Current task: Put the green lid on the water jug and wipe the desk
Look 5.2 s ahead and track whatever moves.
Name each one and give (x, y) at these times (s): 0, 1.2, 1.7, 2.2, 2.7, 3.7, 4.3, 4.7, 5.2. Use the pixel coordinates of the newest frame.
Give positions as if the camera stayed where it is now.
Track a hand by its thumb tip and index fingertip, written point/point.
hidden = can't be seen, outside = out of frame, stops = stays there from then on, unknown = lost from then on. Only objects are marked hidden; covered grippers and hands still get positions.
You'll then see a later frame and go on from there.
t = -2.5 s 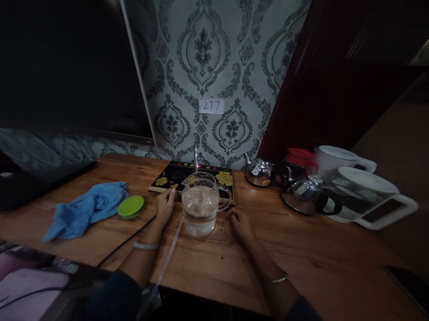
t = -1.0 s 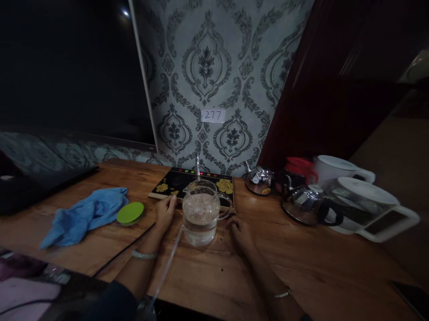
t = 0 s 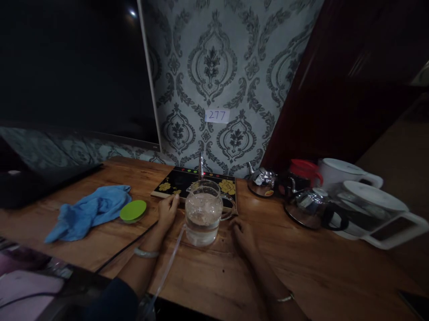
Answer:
left hand: (178, 196)/(176, 208) (178, 196)/(177, 208) (178, 196)/(177, 208) (178, 196)/(179, 205) (179, 196)/(183, 198) stops

